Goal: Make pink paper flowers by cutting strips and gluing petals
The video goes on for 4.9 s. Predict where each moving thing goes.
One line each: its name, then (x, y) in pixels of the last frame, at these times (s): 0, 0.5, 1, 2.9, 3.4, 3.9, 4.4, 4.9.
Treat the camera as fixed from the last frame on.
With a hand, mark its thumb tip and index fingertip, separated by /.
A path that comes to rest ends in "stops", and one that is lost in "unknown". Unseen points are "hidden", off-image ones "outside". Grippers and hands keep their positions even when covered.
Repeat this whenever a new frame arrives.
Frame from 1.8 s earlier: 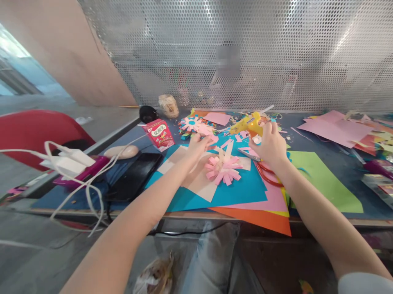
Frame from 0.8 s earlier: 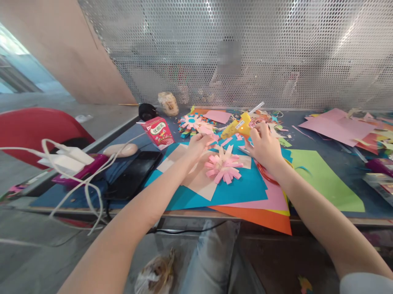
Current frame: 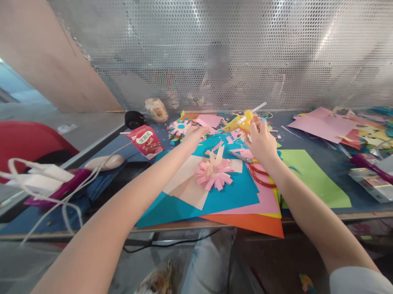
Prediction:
yellow hot glue gun: (243, 122) (268, 118) (273, 134) (276, 143) stops
pink paper flower: (214, 173) (214, 173) (214, 173) (210, 174) (219, 161) (239, 132) stops
pink paper strip: (207, 127) (237, 115) (239, 122) hidden (222, 108) (201, 119) (195, 127) (206, 136)
left hand: (212, 129)/(208, 132) (240, 120)/(236, 119) (242, 126)/(240, 126) unknown
right hand: (248, 135)/(250, 129) (268, 129)/(270, 124) (275, 139)/(280, 133) (219, 199)/(211, 176) (226, 151)/(223, 155) (255, 121)/(253, 134) (248, 130)/(258, 128) (244, 132)/(251, 128)

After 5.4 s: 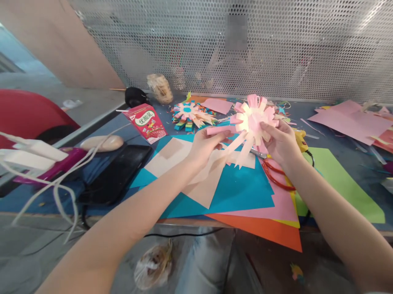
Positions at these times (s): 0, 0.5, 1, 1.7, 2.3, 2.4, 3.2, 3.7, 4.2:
pink paper flower: (254, 120) (253, 121) (253, 122) (254, 121) (253, 121) (250, 127) (231, 146) (230, 144) (239, 136)
pink paper strip: (221, 130) (222, 133) (221, 135) (220, 135) (225, 120) (225, 120) (218, 121) (213, 118) (224, 114)
left hand: (231, 132)/(230, 131) (231, 135)/(231, 133) (233, 134)/(232, 131) (231, 135)/(231, 133) (224, 133)/(225, 117) (216, 124)/(221, 116) (232, 133)/(230, 128) (232, 133)/(222, 133) (213, 112)/(221, 123)
right hand: (261, 123)/(267, 122) (259, 124)/(266, 124) (259, 124)/(270, 121) (260, 124)/(273, 120) (266, 128)/(273, 124) (262, 138)/(262, 139) (239, 168)/(238, 172) (239, 165)/(237, 173) (256, 142)/(251, 145)

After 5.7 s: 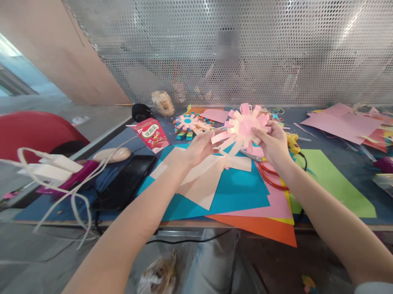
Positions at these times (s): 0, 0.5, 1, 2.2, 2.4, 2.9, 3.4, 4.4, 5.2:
yellow hot glue gun: (292, 142) (292, 142) (292, 142) (286, 117) (285, 114) (258, 115) (246, 121) (245, 120) (276, 130)
pink paper flower: (246, 128) (234, 139) (223, 134) (224, 136) (226, 137) (227, 141) (225, 141) (224, 138) (225, 135)
pink paper strip: (219, 131) (228, 120) (209, 114) (212, 118) (213, 118) (215, 120) (215, 120) (212, 119) (212, 118)
left hand: (216, 129)/(225, 130) (210, 123)/(220, 132) (218, 136)/(208, 137) (222, 138)/(214, 141) (221, 139)/(216, 140) (222, 138)/(216, 142) (221, 137)/(215, 141) (219, 136)/(212, 139) (219, 135)/(213, 139)
right hand: (253, 128)/(263, 126) (245, 149)/(241, 153) (256, 134)/(260, 124) unknown

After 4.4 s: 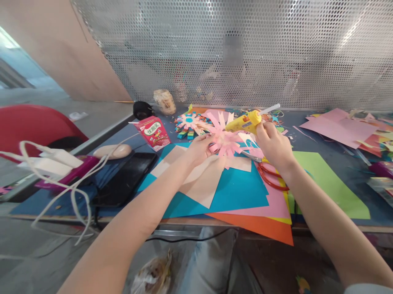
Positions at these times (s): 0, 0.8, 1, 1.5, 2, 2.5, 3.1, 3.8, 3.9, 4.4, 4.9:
yellow hot glue gun: (247, 122) (276, 132) (278, 139) stops
pink paper flower: (225, 138) (226, 135) (225, 135) (226, 136) (234, 143) (232, 149) (231, 150) (230, 149) (230, 149) (233, 141) (237, 135)
pink paper strip: (214, 119) (214, 118) (213, 118) (214, 117) (220, 125) (214, 130) (218, 135) (217, 136) (217, 136) hidden hidden
right hand: (259, 136)/(255, 123) (269, 132)/(282, 132) (247, 144)/(247, 134) (252, 145)/(243, 134) (239, 146)/(239, 144) (238, 151)/(238, 148) (238, 152)/(238, 148) (238, 152)/(237, 150) (238, 152)/(236, 150) (240, 148)/(237, 145) (244, 149)/(231, 147)

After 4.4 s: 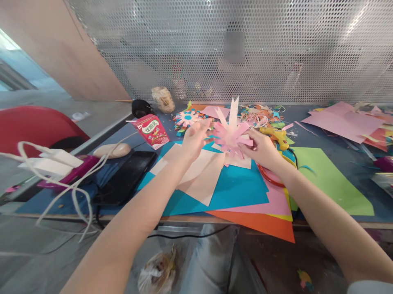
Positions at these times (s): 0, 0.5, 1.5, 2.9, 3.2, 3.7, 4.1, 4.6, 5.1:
pink paper flower: (232, 138) (236, 131) (235, 128) (238, 133) (238, 133) (240, 135) (234, 142) (233, 144) (232, 145)
left hand: (210, 118)/(213, 122) (221, 131)/(222, 132) (226, 138)/(222, 132) (222, 131)/(219, 124) (219, 130)/(218, 126) (206, 122)/(211, 120) (221, 136)/(212, 136) (225, 140)/(218, 134) (227, 142)/(222, 135)
right hand: (240, 145)/(237, 141) (244, 145)/(231, 144) (242, 140)/(256, 113) (242, 137)/(250, 132) (243, 138)/(250, 132) (252, 141)/(246, 143) (246, 148)/(242, 154) (245, 151)/(242, 156) (244, 153)/(240, 161)

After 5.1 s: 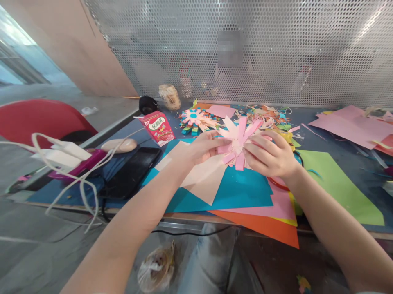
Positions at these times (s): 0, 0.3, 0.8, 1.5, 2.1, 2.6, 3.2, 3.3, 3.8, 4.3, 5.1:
pink paper flower: (238, 145) (240, 143) (242, 140) (255, 122) (243, 136) (242, 137) (239, 137) (240, 135) (255, 123) (292, 110) (243, 134)
left hand: (233, 142)/(228, 135) (230, 134)/(226, 136) (227, 133)/(227, 133) (209, 115)/(207, 112) (229, 136)/(226, 125) (230, 136)/(219, 113) (232, 140)/(229, 123) (235, 142)/(232, 129) (244, 206)/(246, 203) (201, 259)/(193, 257) (227, 136)/(228, 133)
right hand: (250, 154)/(245, 162) (252, 149)/(247, 154) (254, 147)/(250, 152) (260, 126)/(271, 120) (248, 137)/(258, 126) (247, 137)/(258, 125) (241, 142)/(253, 133) (245, 139)/(256, 131) (262, 128)/(272, 126) (294, 116)/(303, 123) (251, 134)/(258, 132)

